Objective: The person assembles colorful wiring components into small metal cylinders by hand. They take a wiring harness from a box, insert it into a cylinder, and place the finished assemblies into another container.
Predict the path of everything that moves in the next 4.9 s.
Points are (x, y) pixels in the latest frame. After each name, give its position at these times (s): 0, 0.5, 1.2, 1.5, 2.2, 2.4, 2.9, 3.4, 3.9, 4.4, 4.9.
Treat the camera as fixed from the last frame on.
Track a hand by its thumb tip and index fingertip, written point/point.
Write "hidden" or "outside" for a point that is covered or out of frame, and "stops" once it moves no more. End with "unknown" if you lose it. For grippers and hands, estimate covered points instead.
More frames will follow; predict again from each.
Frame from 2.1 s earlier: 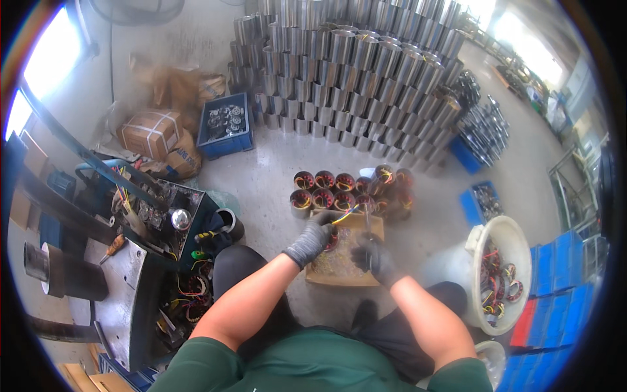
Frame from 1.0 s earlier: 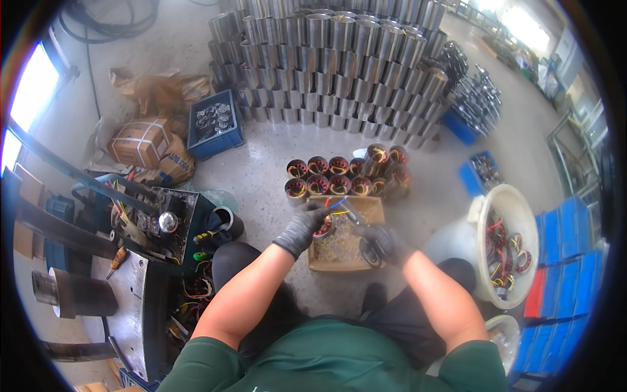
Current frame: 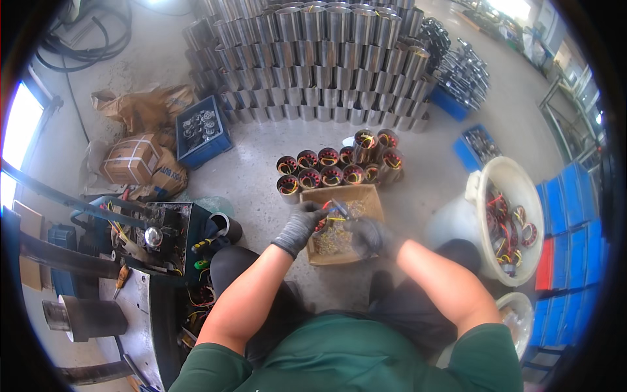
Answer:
black-handled metal scissors: (350, 221) (340, 222) (346, 223) (346, 225) (371, 193) (371, 196) (375, 201) (359, 201) (459, 149) (523, 213) (515, 221)
motor stator with colored wires: (316, 222) (315, 222) (311, 221) (311, 220) (204, 230) (201, 303) (265, 363) (256, 341) hidden hidden hidden
left hand: (327, 211)/(324, 211) (329, 218)/(328, 214) (319, 203)/(319, 205) (322, 204)/(321, 207) (213, 239)/(217, 237) (200, 299)/(204, 295) (251, 355)/(257, 358) (255, 331)/(250, 328) (191, 277)/(192, 270) (316, 202)/(316, 191) (317, 213)/(319, 200)
right hand: (346, 223)/(349, 233) (335, 233)/(337, 231) (344, 220)/(343, 231) (343, 224)/(344, 234) (363, 198)/(362, 200) (362, 198)/(361, 200) (369, 202)/(364, 201) (376, 194)/(369, 196) (461, 142)/(456, 146) (524, 226)/(528, 222) (513, 225)/(518, 216)

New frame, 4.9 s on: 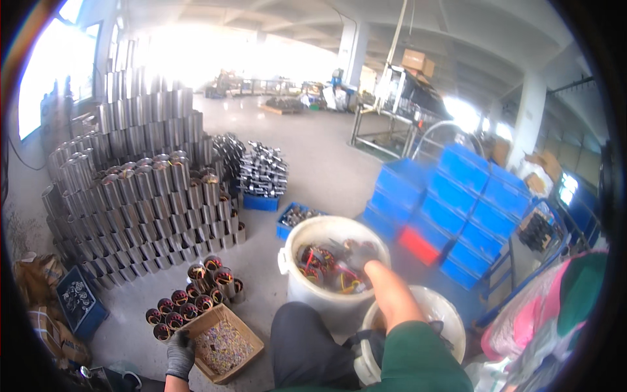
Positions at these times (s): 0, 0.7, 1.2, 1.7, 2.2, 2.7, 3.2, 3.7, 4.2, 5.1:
black-handled metal scissors: (351, 251) (200, 313) (199, 320) (208, 315) (211, 317) (215, 321) (216, 312) (219, 308) (218, 306) (248, 286)
motor stator with colored wires: (348, 267) (196, 326) (193, 334) (193, 332) (200, 327) (202, 334) (209, 333) (201, 341) (198, 348) (205, 331)
left hand: (190, 342)/(186, 332) (181, 324)/(197, 318) (183, 329)/(189, 325) (189, 331)/(187, 322) (193, 334)/(189, 326) (213, 341)/(201, 326) (214, 340)/(215, 337) (206, 344)/(202, 338) (201, 343)/(202, 341) (207, 330)/(202, 318)
right hand: (351, 255)/(352, 245) (191, 318)/(193, 315) (194, 315)/(191, 318) (206, 304)/(197, 307) (194, 314)/(194, 318) (207, 321)/(203, 328) (211, 308)/(209, 306) (206, 310)/(209, 304) (208, 303)/(211, 299) (259, 278)/(255, 279)

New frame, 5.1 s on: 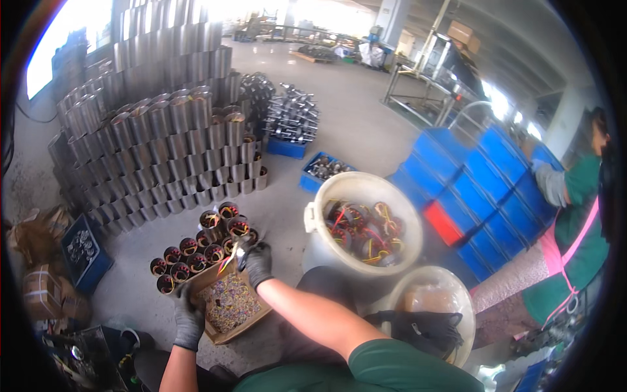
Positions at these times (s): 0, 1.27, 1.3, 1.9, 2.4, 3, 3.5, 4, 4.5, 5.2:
black-handled metal scissors: (243, 247) (210, 282) (208, 282) (207, 279) (208, 300) (204, 306) (217, 298) (210, 311) (210, 295) (191, 288)
motor stator with colored wires: (197, 301) (178, 311) (178, 311) (198, 319) (186, 317) (190, 321) (198, 327) (185, 317) (188, 315) (206, 318)
left hand: (199, 299)/(193, 286) (181, 297)/(187, 296) (181, 297)/(186, 296) (205, 313)/(205, 310) (185, 303)/(184, 301) (191, 306)/(190, 303) (192, 310)/(191, 308) (183, 306)/(181, 303) (187, 303)/(187, 302) (208, 310)/(202, 312)
right hand: (255, 239)/(250, 239) (206, 293)/(208, 287) (202, 294)/(206, 285) (204, 293)/(203, 279) (205, 313)/(205, 305) (205, 314)/(210, 313) (220, 311)/(216, 306) (212, 319)/(214, 317) (206, 307)/(208, 299) (193, 310)/(188, 297)

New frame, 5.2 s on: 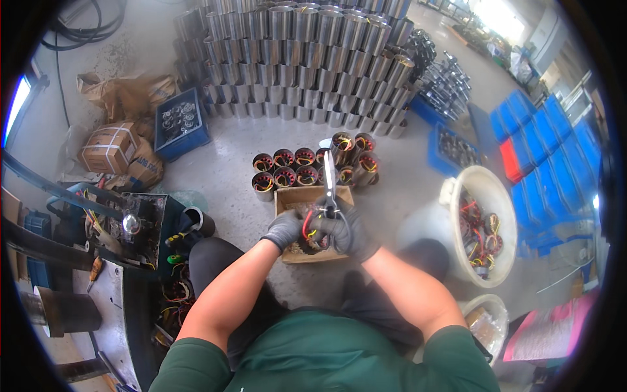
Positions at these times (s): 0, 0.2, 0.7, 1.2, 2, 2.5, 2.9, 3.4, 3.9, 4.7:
black-handled metal scissors: (330, 199) (320, 190) (350, 200) (318, 199) (336, 196) (332, 195) (335, 197) (333, 194) (340, 200) (327, 218)
motor stator with colored wires: (312, 233) (299, 233) (296, 218) (295, 228) (303, 227) (294, 230) (292, 227) (299, 227) (287, 232) (295, 223)
left hand: (313, 224)/(302, 223) (299, 229)/(295, 226) (299, 213)/(301, 213) (294, 218)/(297, 216) (308, 222)/(311, 218) (301, 223)/(305, 220) (304, 221)/(305, 220) (302, 216)/(304, 212) (293, 212)/(297, 214) (308, 212)/(309, 210)
right hand: (317, 221)/(319, 205) (306, 219)/(309, 202) (331, 204)/(339, 200) (304, 211)/(307, 199) (320, 201)/(328, 191) (318, 205)/(324, 192) (323, 207)/(329, 196) (318, 205)/(324, 193) (329, 202)/(332, 203) (324, 223)/(328, 229)

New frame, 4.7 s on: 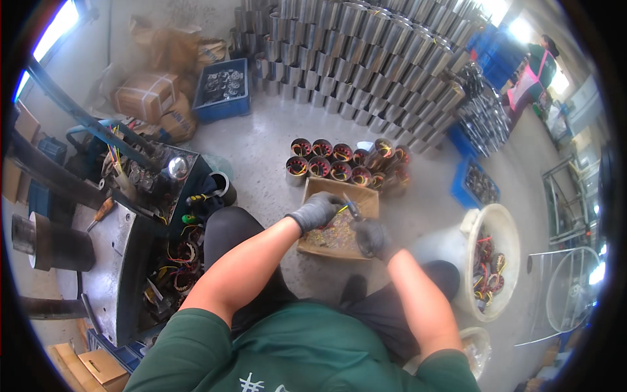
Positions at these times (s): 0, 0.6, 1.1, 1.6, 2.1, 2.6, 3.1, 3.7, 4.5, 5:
black-handled metal scissors: (358, 218) (369, 206) (368, 209) (374, 210) (447, 194) hidden hidden (433, 199) (363, 211) (363, 220)
motor stator with colored wires: (324, 215) (229, 187) (197, 343) (185, 330) hidden hidden hidden hidden hidden hidden
motor stator with colored wires: hidden hidden hidden hidden hidden hidden (474, 255) (413, 196) (354, 198) (357, 206)
left hand: (340, 207)/(341, 206) (236, 183)/(242, 177) (190, 331)/(193, 332) (177, 319)/(180, 314) (179, 301)/(178, 296) (257, 156)/(264, 143) (339, 203)/(341, 197) (356, 204)/(359, 194) (339, 201)/(346, 185) (352, 204)/(349, 193)
right hand: (354, 221)/(355, 228) (363, 211)/(362, 207) (363, 212)/(358, 209) (368, 212)/(365, 211) (443, 191)/(440, 186) (479, 247)/(483, 243) (471, 246)/(479, 237) (426, 193)/(424, 190) (371, 188)/(351, 185) (348, 213)/(362, 197)

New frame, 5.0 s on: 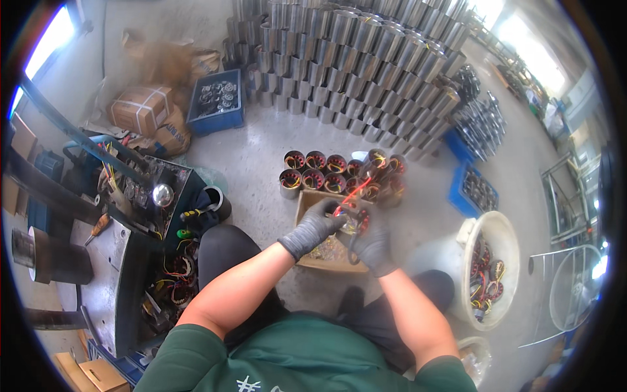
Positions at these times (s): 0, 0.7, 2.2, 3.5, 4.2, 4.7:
black-handled metal scissors: (359, 233) (382, 216) (388, 210) (353, 230) (350, 233) (352, 236)
motor stator with colored wires: (353, 220) (354, 222) (371, 219) (322, 237) (315, 230) (317, 234)
left hand: (347, 218)/(344, 206) (334, 210)/(334, 192) (343, 215)/(340, 211) (336, 222)/(338, 216) (329, 218)/(332, 214) (331, 228)/(335, 224)
right hand: (343, 227)/(358, 210) (363, 221)/(373, 212) (379, 218)/(383, 210) (347, 236)/(345, 238) (346, 243)/(344, 238) (347, 240)/(350, 248)

